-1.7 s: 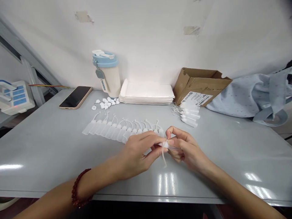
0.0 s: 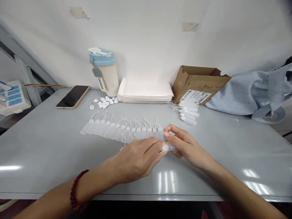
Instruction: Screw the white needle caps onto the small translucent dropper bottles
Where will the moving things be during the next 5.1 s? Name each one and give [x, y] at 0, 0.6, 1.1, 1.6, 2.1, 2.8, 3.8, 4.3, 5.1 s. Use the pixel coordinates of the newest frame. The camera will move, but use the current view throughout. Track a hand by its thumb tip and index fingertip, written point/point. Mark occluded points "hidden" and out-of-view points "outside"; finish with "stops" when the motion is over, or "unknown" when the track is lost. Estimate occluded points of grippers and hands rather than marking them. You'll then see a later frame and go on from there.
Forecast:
small translucent dropper bottle: [171, 147] [169, 139] [189, 103] [190, 109] hidden hidden hidden hidden hidden
small translucent dropper bottle: [160, 134] [160, 134] [160, 134] [160, 134] [160, 134] [160, 134] [161, 138] [165, 137] [161, 140]
white needle cap: [165, 147] [159, 139] [183, 99] hidden hidden hidden hidden hidden hidden
white needle cap: hidden hidden hidden hidden hidden hidden [119, 101] [153, 133] [155, 136]
left hand: [161, 153]/[162, 151] [160, 143]/[161, 149] [140, 113]/[139, 109] [125, 104]/[125, 102] [108, 101]/[109, 101] [109, 104]/[106, 103] [119, 104]/[121, 100] [154, 137]/[154, 131] [156, 138]/[158, 137]
right hand: [163, 134]/[169, 141] [166, 141]/[161, 141] [195, 105]/[190, 100] [192, 114]/[190, 111] [190, 117]/[190, 116] [161, 144]/[159, 127] [160, 144]/[159, 130] [167, 144]/[160, 127] [161, 142]/[160, 135]

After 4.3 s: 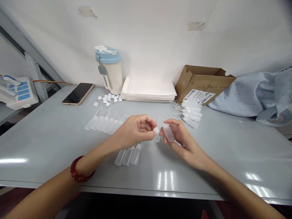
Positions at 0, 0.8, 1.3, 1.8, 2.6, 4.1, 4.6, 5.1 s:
small translucent dropper bottle: [169, 133] [165, 136] [168, 137] [169, 138] [171, 139] [171, 132] [170, 133] [170, 134]
white needle cap: [156, 130] [158, 134] [160, 135] [162, 135] [163, 138] [161, 130] [160, 132] [160, 133]
left hand: [157, 134]/[157, 129] [159, 135]/[161, 134] [158, 136]/[163, 137] [164, 136]/[163, 137] [165, 137]/[166, 138] [163, 134]/[161, 135] [164, 138]/[166, 130] [164, 135]/[163, 140]
right hand: [170, 142]/[164, 125] [164, 140]/[163, 133] [164, 140]/[162, 134] [164, 140]/[164, 137] [165, 139]/[166, 136] [172, 136]/[165, 128] [173, 137]/[164, 128] [172, 138]/[165, 130]

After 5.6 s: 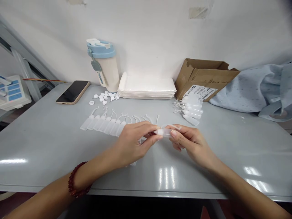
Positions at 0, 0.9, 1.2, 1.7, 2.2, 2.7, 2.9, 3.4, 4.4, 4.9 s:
small translucent dropper bottle: [169, 133] [170, 129] [200, 103] [199, 105] hidden hidden hidden hidden hidden hidden
small translucent dropper bottle: [158, 136] [158, 136] [158, 136] [158, 136] [158, 136] [158, 136] [158, 136] [158, 133] [166, 132] [167, 136]
white needle cap: hidden hidden hidden hidden hidden hidden hidden [122, 100] [157, 129] [158, 133]
left hand: [160, 136]/[163, 134] [159, 129]/[157, 136] [138, 106]/[137, 105] [111, 93]/[112, 93] [110, 98]/[110, 98] [114, 100]/[115, 99] [113, 101]/[115, 99] [126, 102]/[122, 97] [161, 131]/[158, 129] [159, 134]/[161, 132]
right hand: [171, 131]/[162, 136] [171, 130]/[164, 126] [198, 105]/[196, 100] [198, 106]/[197, 102] [176, 122]/[171, 119] [157, 139]/[155, 125] [154, 145]/[154, 124] [155, 140]/[155, 125] [163, 135]/[159, 127] [162, 138]/[163, 129]

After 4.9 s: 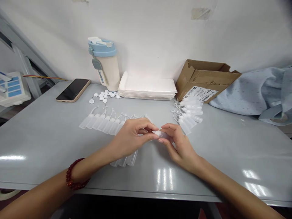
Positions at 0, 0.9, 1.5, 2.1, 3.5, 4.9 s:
small translucent dropper bottle: [166, 137] [166, 139] [170, 141] [167, 135] [194, 114] hidden
white needle cap: [157, 133] [158, 135] [159, 137] [154, 131] [186, 111] hidden
left hand: [158, 135]/[160, 133] [162, 138]/[161, 139] [162, 137]/[157, 147] [159, 132]/[153, 142] [132, 105]/[132, 109] [137, 110]/[139, 106]
right hand: [161, 139]/[162, 130] [163, 137]/[164, 129] [164, 143]/[163, 133] [167, 140]/[163, 130] [196, 116]/[195, 116] [146, 144]/[148, 126]

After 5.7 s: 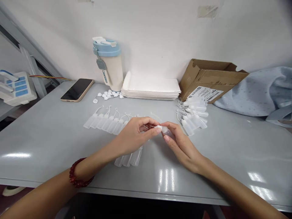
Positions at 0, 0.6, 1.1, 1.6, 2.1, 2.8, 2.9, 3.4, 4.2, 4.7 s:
small translucent dropper bottle: [168, 132] [167, 136] [171, 139] [173, 142] [175, 144] [173, 145] [173, 146] [176, 149] [174, 144] [190, 123]
white needle cap: [159, 128] [160, 133] [163, 136] [164, 139] [168, 142] [169, 145] [169, 145] [170, 147] [168, 144] [184, 121]
left hand: [162, 128]/[165, 129] [163, 135]/[164, 138] [165, 135]/[168, 135] [166, 144]/[171, 140] [172, 142]/[172, 142] [172, 144]/[168, 150] [172, 144]/[165, 154] [169, 153]/[165, 150] [169, 147]/[159, 156] [162, 137]/[165, 133]
right hand: [166, 138]/[160, 126] [165, 141]/[165, 129] [166, 140]/[169, 132] [165, 145]/[169, 136] [175, 135]/[174, 143] [174, 135]/[172, 141] [174, 137]/[171, 141] [167, 131]/[172, 144] [171, 130]/[173, 142] [184, 124]/[185, 123]

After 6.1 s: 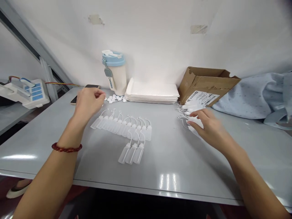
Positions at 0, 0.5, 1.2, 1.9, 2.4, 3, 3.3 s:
small translucent dropper bottle: [138, 154] [138, 154] [139, 154] [159, 138] [162, 136] [162, 139] [166, 138]
white needle cap: hidden hidden hidden [154, 123] [155, 127] [157, 133] [157, 132]
left hand: [106, 94]/[106, 96] [106, 104]/[103, 101] [114, 103]/[113, 101] [155, 123]/[154, 121] [157, 128]/[157, 125] [157, 134]/[162, 132] [158, 131]/[158, 129]
right hand: [189, 121]/[189, 117] [152, 154]/[148, 143] [131, 167]/[141, 147] [155, 148]/[160, 126] [161, 140]/[159, 128] [160, 140]/[157, 137] [163, 140]/[161, 132]

